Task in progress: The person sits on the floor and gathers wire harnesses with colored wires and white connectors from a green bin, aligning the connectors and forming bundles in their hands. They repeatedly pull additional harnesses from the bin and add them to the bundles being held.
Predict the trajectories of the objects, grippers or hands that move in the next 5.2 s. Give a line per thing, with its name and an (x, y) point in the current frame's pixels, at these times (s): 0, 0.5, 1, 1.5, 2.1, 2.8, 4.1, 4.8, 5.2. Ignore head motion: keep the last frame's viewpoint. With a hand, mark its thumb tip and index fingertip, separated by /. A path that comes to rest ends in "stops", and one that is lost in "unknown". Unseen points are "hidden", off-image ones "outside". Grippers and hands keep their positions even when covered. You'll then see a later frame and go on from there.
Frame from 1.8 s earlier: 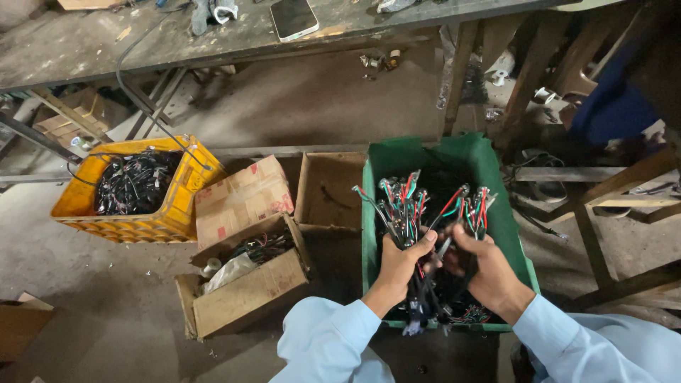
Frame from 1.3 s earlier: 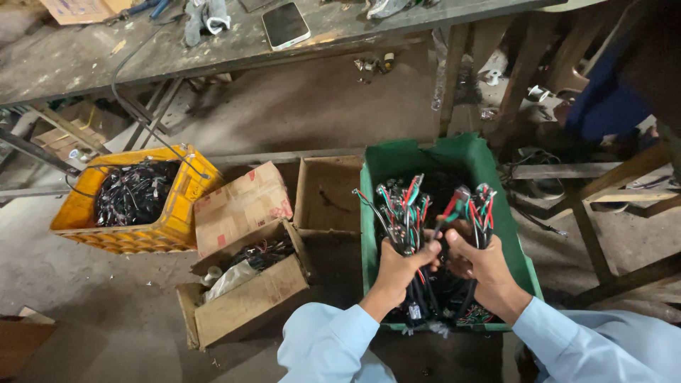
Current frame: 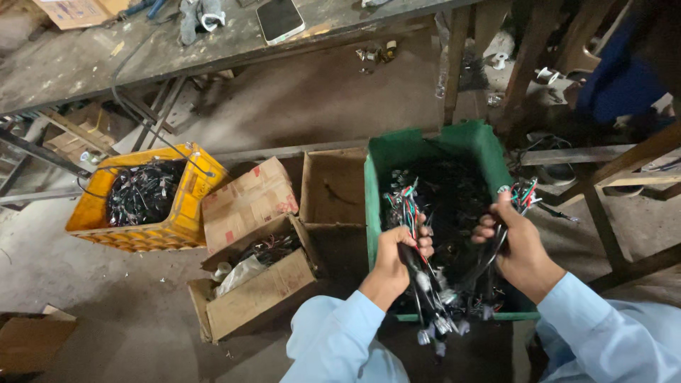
bundle of black wire harnesses: (497, 239) (526, 222) (520, 215) (563, 188) (535, 195) (441, 238) (456, 233) (469, 230) (466, 233)
bundle of black wire harnesses: (415, 255) (415, 258) (447, 283) (459, 278) (419, 252) (410, 247) (414, 242) (401, 248) (415, 240)
left hand: (415, 238)/(424, 219) (433, 252)/(437, 234) (445, 233)/(442, 250) (480, 255)/(484, 257) (415, 224)/(417, 216) (408, 214)/(410, 213) (431, 223)/(432, 223) (401, 227)/(407, 217) (430, 224)/(434, 221)
right hand: (490, 200)/(485, 214) (524, 180)/(534, 205) (502, 190)/(511, 204) (542, 164)/(553, 179) (497, 194)/(511, 213) (437, 258)/(441, 246) (436, 256)/(445, 247) (451, 226)/(455, 241) (441, 232)/(444, 238)

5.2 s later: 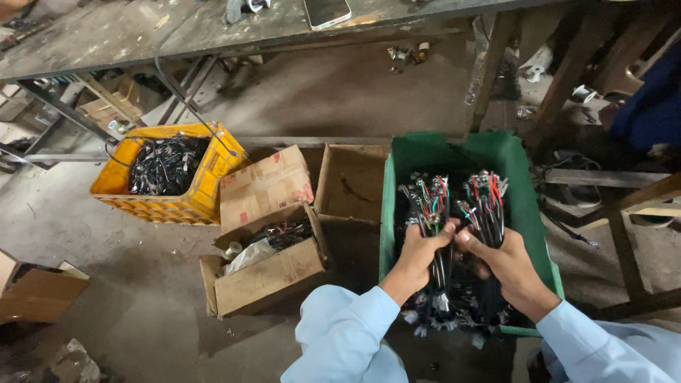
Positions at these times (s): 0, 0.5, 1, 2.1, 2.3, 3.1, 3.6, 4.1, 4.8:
bundle of black wire harnesses: (488, 239) (491, 240) (515, 233) (488, 246) (489, 246) (491, 242) (491, 244) (510, 243) (485, 261)
bundle of black wire harnesses: (434, 240) (427, 242) (416, 235) (435, 240) (429, 234) (416, 228) (409, 235) (409, 233) (442, 243)
left hand: (451, 227)/(456, 225) (450, 226)/(452, 226) (420, 209)/(425, 214) (458, 233)/(457, 232) (443, 225)/(447, 234) (431, 207)/(431, 211) (409, 200)/(422, 206) (429, 205)/(432, 214) (454, 227)/(460, 230)
right hand: (463, 235)/(465, 242) (462, 244)/(465, 239) (497, 222)/(497, 232) (460, 244)/(462, 243) (462, 244)/(461, 246) (468, 241)/(470, 247) (465, 247)/(468, 251) (485, 235)/(495, 241) (451, 262)/(460, 257)

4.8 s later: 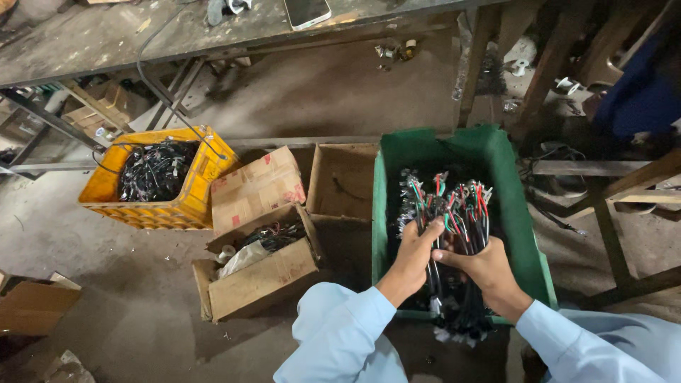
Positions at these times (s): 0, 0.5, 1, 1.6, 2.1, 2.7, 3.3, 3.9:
bundle of black wire harnesses: (471, 251) (484, 229) (477, 237) (486, 236) (479, 239) (492, 234) (476, 244) (500, 232)
bundle of black wire harnesses: (429, 236) (406, 224) (428, 224) (417, 224) (436, 225) (424, 226) (433, 244) (437, 236)
left hand: (440, 220)/(447, 222) (416, 211)/(422, 217) (442, 228)/(445, 225) (431, 220)/(438, 215) (453, 233)/(453, 226) (435, 218)/(442, 209) (445, 241)/(455, 215) (465, 249)/(461, 243)
right hand: (438, 254)/(448, 248) (456, 228)/(461, 239) (449, 233)/(449, 232) (471, 224)/(461, 225) (455, 229)/(460, 232) (470, 223)/(471, 226) (452, 241)/(458, 238) (482, 216)/(481, 221)

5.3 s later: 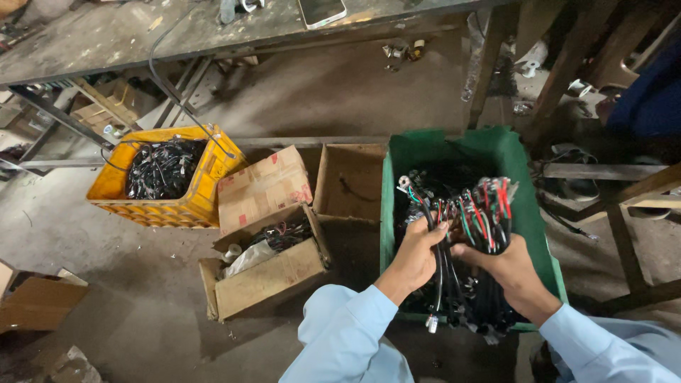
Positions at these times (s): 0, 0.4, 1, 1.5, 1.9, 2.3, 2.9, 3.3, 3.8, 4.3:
bundle of black wire harnesses: (488, 249) (482, 252) (495, 245) (481, 250) (467, 256) (462, 282) outside outside outside hidden
bundle of black wire harnesses: (436, 243) (438, 243) (444, 245) (440, 243) (451, 256) hidden hidden hidden hidden hidden
left hand: (444, 225)/(453, 216) (451, 229)/(454, 217) (456, 233)/(465, 229) (449, 229)/(455, 217) (446, 223)/(472, 232) (415, 206)/(460, 221) (410, 225)/(414, 226) (386, 218)/(390, 216) (366, 215)/(373, 215) (389, 220)/(395, 218)
right hand: (460, 254)/(459, 240) (454, 262)/(458, 250) (466, 239)/(468, 232) (462, 242)/(460, 236) (457, 240)/(451, 237) (458, 253)/(451, 249) outside outside outside (638, 285)/(661, 259)

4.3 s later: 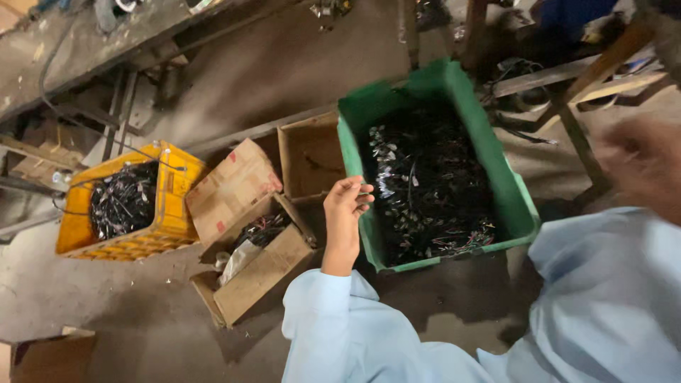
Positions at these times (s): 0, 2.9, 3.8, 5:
wire harness bunch with white connectors: hidden (396, 132) (414, 173) (413, 179)
left hand: (353, 184)/(359, 180) (421, 292)/(420, 281) (423, 298)/(424, 286) (415, 279)/(403, 258)
right hand: (590, 175)/(605, 143) (401, 129)/(400, 123) (423, 192)/(412, 175) (419, 196)/(403, 175)

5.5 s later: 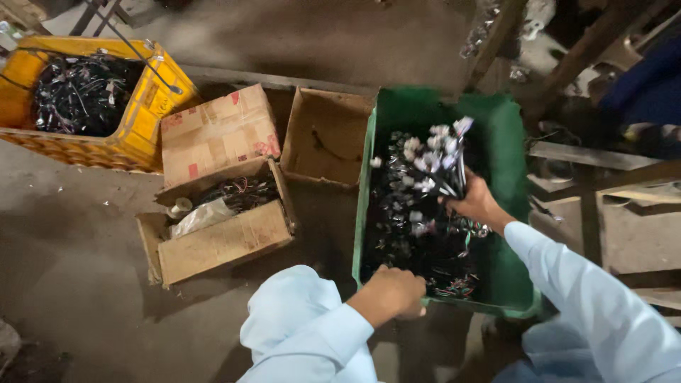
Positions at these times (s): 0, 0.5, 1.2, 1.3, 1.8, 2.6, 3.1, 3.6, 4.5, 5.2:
wire harness bunch with white connectors: (455, 179) (555, 164) (525, 178) (527, 181) (609, 182) (650, 234) (648, 242) (661, 235) (639, 228) (518, 207)
left hand: (421, 314)/(412, 291) (416, 258)/(410, 240) (458, 204)/(462, 204) (457, 204)/(463, 202) (430, 188)/(418, 193) (469, 201)/(483, 203) (435, 175)/(447, 181) (410, 166)/(421, 172) (392, 169)/(402, 172) (444, 175)/(453, 179)
right hand: (443, 202)/(448, 174) (524, 184)/(532, 168) (503, 194)/(503, 176) (507, 182)/(512, 171) (604, 169)/(608, 160) outside (643, 253)/(652, 221) (654, 242)/(668, 210) (634, 242)/(648, 223) (491, 252)/(499, 203)

